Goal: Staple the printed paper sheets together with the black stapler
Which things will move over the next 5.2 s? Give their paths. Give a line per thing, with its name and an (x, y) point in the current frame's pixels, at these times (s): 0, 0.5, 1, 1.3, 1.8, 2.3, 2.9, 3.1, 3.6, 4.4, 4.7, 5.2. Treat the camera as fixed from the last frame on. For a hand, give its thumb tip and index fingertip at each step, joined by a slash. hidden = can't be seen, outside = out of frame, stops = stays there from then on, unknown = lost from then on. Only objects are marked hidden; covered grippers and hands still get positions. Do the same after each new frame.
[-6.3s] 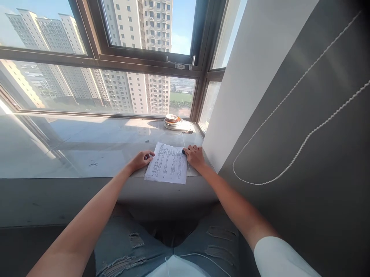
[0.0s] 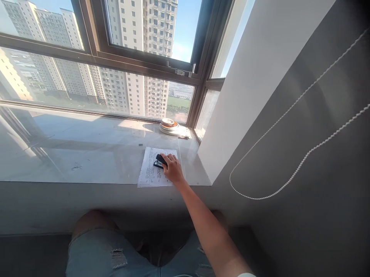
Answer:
right hand: (164, 163)/(160, 153) (164, 163)/(160, 154) (164, 163)/(162, 155) (163, 163)/(163, 157) (176, 158)/(170, 155) (164, 161)/(165, 157) (159, 164)/(151, 162) (160, 164)/(152, 162) (162, 160)/(164, 155) (181, 147)/(181, 149) (181, 151)/(181, 152) (174, 154)/(172, 158)

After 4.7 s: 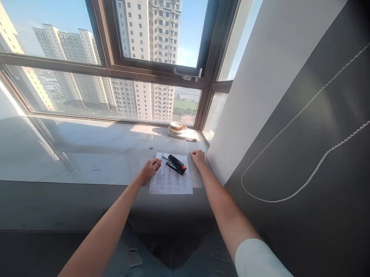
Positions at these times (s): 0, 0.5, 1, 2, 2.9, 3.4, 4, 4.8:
small strip of staples: (151, 148) (151, 148) (151, 155) (151, 156) (162, 155) (165, 158) (164, 159) hidden
left hand: (162, 160)/(160, 167) (148, 151)/(150, 148) (149, 157)/(152, 158) (151, 158)/(152, 156) (161, 156)/(164, 155) (165, 158)/(168, 159) stops
right hand: (190, 154)/(190, 155) (184, 157)/(182, 161) (176, 166)/(174, 157) stops

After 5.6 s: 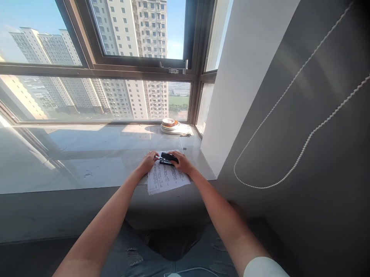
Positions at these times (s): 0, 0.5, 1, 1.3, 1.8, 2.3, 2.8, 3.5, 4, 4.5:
black stapler: (168, 159) (168, 159) (168, 158) (168, 159) (185, 160) (184, 161) (184, 161) (184, 161) (184, 161) (168, 157)
printed paper sheets: (167, 173) (167, 173) (166, 172) (165, 172) (181, 171) (182, 171) (168, 167) (133, 174) (168, 168) (165, 166)
left hand: (157, 157)/(159, 157) (157, 158)/(159, 157) (162, 162)/(162, 151) (150, 157)/(152, 153) (142, 159)/(145, 160) (139, 159)/(142, 159) (127, 162)/(129, 160) (109, 162)/(113, 162) (114, 163)/(117, 164) (153, 159)/(151, 153)
right hand: (171, 161)/(166, 154) (171, 161)/(166, 154) (170, 160)/(166, 154) (170, 162)/(165, 155) (188, 153)/(186, 152) (180, 155)/(176, 152) (170, 151)/(171, 147) (138, 152)/(139, 144) (169, 151)/(170, 145) (167, 154)/(168, 152)

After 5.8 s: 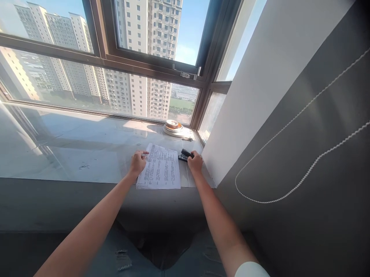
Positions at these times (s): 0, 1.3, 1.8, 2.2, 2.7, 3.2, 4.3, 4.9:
black stapler: (186, 155) (186, 156) (186, 154) (178, 154) (163, 160) (164, 160) (163, 159) (158, 156)
right hand: (191, 159)/(190, 154) (184, 158)/(175, 154) (190, 158)/(188, 151) (180, 156)/(180, 149) (163, 163)/(163, 155) (173, 153)/(168, 154) (165, 162)/(164, 156) (164, 161)/(157, 158)

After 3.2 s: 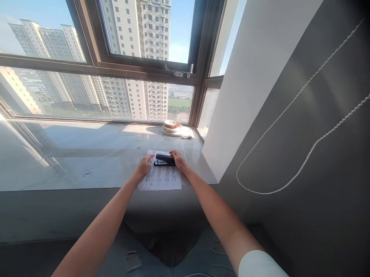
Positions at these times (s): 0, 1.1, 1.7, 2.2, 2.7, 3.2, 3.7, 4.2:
left hand: (151, 158)/(155, 156) (147, 154)/(151, 155) (151, 155)/(149, 153) (157, 159)/(155, 157) (160, 166)/(158, 164) (136, 149)/(141, 154) (141, 152)/(144, 151) (136, 161)/(140, 160)
right hand: (173, 152)/(169, 154) (166, 162)/(164, 157) (164, 162)/(157, 159) (163, 164)/(164, 159) (160, 167)/(157, 167) (187, 148)/(185, 150) (188, 151)/(187, 145) (183, 152)/(180, 151)

